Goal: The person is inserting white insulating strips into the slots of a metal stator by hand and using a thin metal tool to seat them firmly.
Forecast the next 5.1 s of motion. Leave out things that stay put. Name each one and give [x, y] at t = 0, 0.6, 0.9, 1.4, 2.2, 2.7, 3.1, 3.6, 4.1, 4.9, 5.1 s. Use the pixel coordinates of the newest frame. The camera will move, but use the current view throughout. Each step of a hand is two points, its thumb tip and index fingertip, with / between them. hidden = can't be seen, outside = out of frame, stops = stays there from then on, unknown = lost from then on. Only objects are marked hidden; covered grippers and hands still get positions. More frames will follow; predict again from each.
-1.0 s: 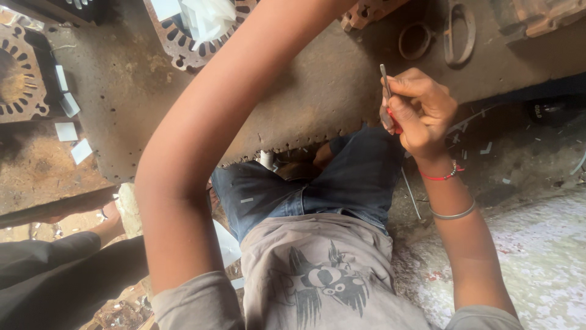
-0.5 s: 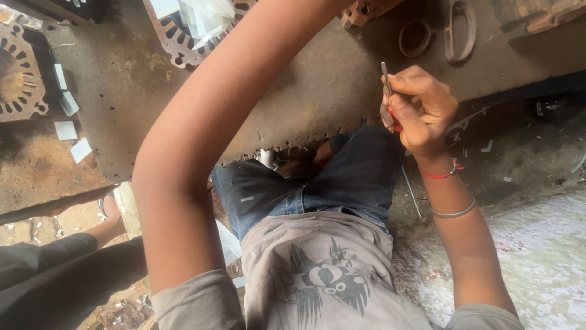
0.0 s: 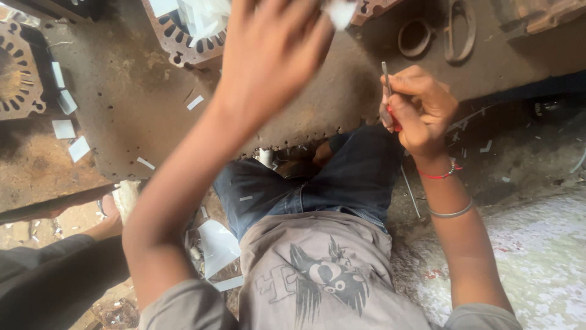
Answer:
thin metal tool with red handle: [388, 95] [388, 99] [388, 101] [366, 107] [333, 115] [346, 166] [328, 123] [328, 127] [333, 136] [378, 104] [376, 103]
stack of white insulating sheets: [341, 14] [320, 48] [314, 52] stops
small white insulating sheet: hidden hidden [308, 84] [300, 117] [300, 111] [300, 108] [298, 119] [296, 115] [295, 117] [228, 57] [208, 39]
left hand: [308, 47]/[311, 34] [303, 76]/[316, 46] [297, 120]/[309, 83] [304, 147]/[314, 119] [306, 140]/[312, 111] [297, 133]/[304, 116] [300, 151]/[311, 122] [299, 142]/[309, 121] [301, 142]/[304, 113] unknown
right hand: [393, 94]/[388, 85] [392, 98]/[387, 87] [391, 99]/[386, 90] [363, 130]/[333, 116] [354, 126]/[334, 112] [354, 161]/[334, 158] [352, 130]/[329, 113] [361, 135]/[331, 119] [341, 135]/[337, 134] [381, 101]/[376, 94] [381, 102]/[375, 94]

